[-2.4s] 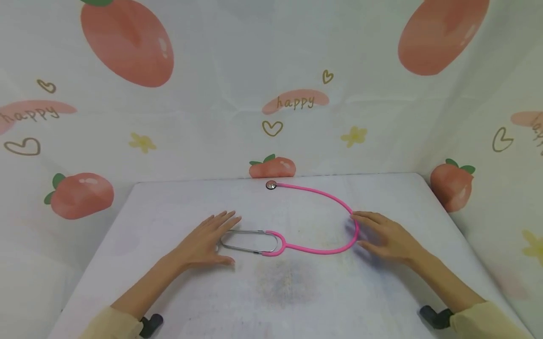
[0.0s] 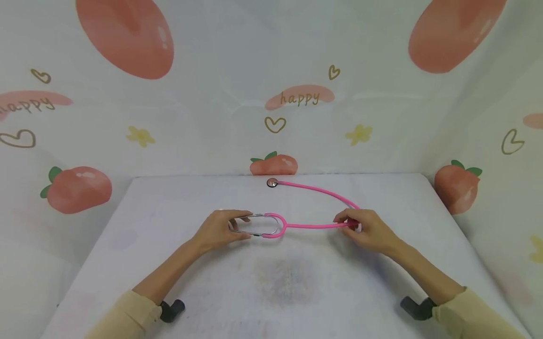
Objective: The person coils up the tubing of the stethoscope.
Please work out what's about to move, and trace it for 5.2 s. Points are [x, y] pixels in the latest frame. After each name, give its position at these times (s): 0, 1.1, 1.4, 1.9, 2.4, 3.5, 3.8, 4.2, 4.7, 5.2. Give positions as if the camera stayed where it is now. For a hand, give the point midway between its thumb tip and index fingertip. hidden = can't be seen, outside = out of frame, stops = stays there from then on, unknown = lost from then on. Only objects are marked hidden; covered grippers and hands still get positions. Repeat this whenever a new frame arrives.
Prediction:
pink stethoscope: [287, 225] [300, 227] [308, 231] [315, 232] [310, 224] [299, 226] [296, 225] [291, 213] [283, 196] [278, 192]
left hand: [248, 228] [257, 228] [265, 232] [273, 237] [275, 228] [278, 232] [274, 231] [267, 221] [256, 208] [250, 200]
right hand: [337, 229] [335, 201] [334, 193] [318, 192] [302, 192] [282, 209] [288, 206] [298, 198] [305, 198] [304, 205]

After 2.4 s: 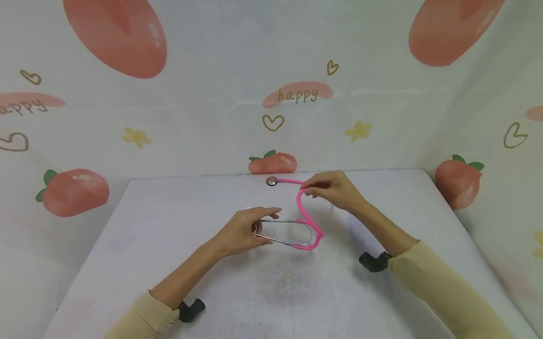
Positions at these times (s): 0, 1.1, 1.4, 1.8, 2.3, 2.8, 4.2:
pink stethoscope: [311, 223] [299, 226] [296, 224] [291, 213] [283, 196] [278, 191] [280, 200]
left hand: [275, 228] [278, 232] [273, 231] [267, 222] [255, 208] [249, 200] [253, 201]
right hand: [301, 191] [282, 209] [287, 206] [298, 197] [305, 197] [304, 204] [299, 226]

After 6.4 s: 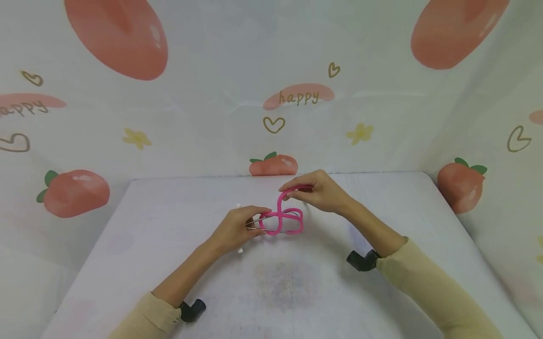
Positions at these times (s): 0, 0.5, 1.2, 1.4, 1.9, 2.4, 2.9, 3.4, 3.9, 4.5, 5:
pink stethoscope: [281, 216] [286, 218] [283, 217] [284, 218] [283, 218] [280, 216] [281, 213] [266, 194] [266, 190] [270, 193] [267, 196]
left hand: [265, 225] [271, 228] [272, 222] [274, 223] [275, 226] [273, 223] [272, 221] [249, 202] [249, 197] [254, 197] [255, 197]
right hand: [281, 197] [281, 186] [280, 186] [279, 190] [277, 197] [284, 192] [284, 194] [294, 178] [300, 184] [293, 212] [291, 224]

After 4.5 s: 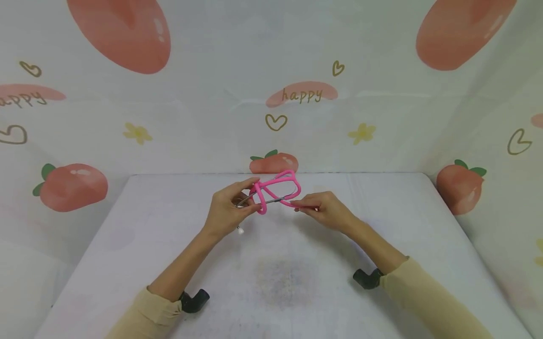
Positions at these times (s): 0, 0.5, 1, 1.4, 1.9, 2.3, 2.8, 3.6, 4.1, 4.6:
pink stethoscope: [271, 191] [268, 194] [270, 196] [271, 198] [272, 203] [277, 210] [282, 217] [287, 221] [285, 223] [276, 208]
left hand: [255, 195] [256, 195] [260, 197] [262, 200] [265, 205] [270, 212] [273, 220] [279, 225] [280, 227] [269, 211]
right hand: [294, 211] [292, 222] [290, 224] [292, 222] [290, 219] [289, 212] [287, 206] [287, 201] [286, 204] [288, 207]

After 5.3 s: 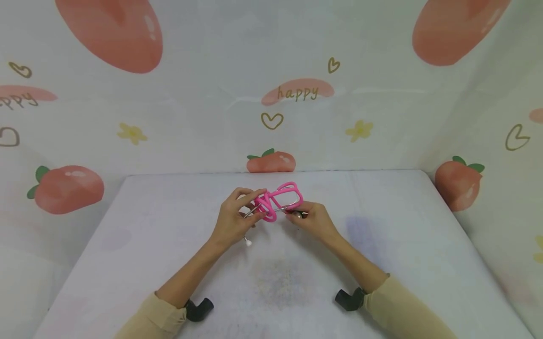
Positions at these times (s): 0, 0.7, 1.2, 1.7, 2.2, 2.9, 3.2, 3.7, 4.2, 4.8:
pink stethoscope: [272, 202] [268, 198] [269, 199] [273, 201] [275, 203] [278, 208] [279, 209] [280, 210] stops
left hand: [263, 204] [260, 199] [261, 200] [264, 204] [267, 205] [275, 216] stops
right hand: [283, 216] [279, 215] [285, 216] [299, 201] [296, 197] [296, 201] [296, 202] [295, 205] [297, 204] [301, 201]

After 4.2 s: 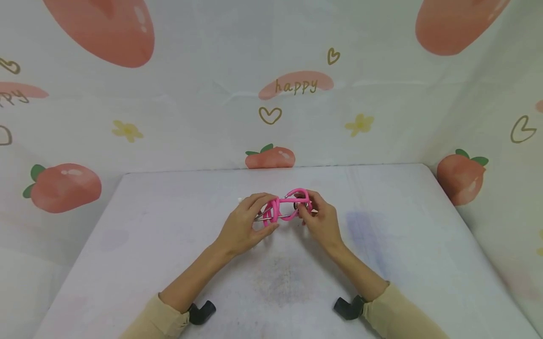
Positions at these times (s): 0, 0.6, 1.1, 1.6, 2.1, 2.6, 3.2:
right hand: [296, 200] [300, 198] [297, 199] [298, 199] [298, 202] [299, 207] [310, 202]

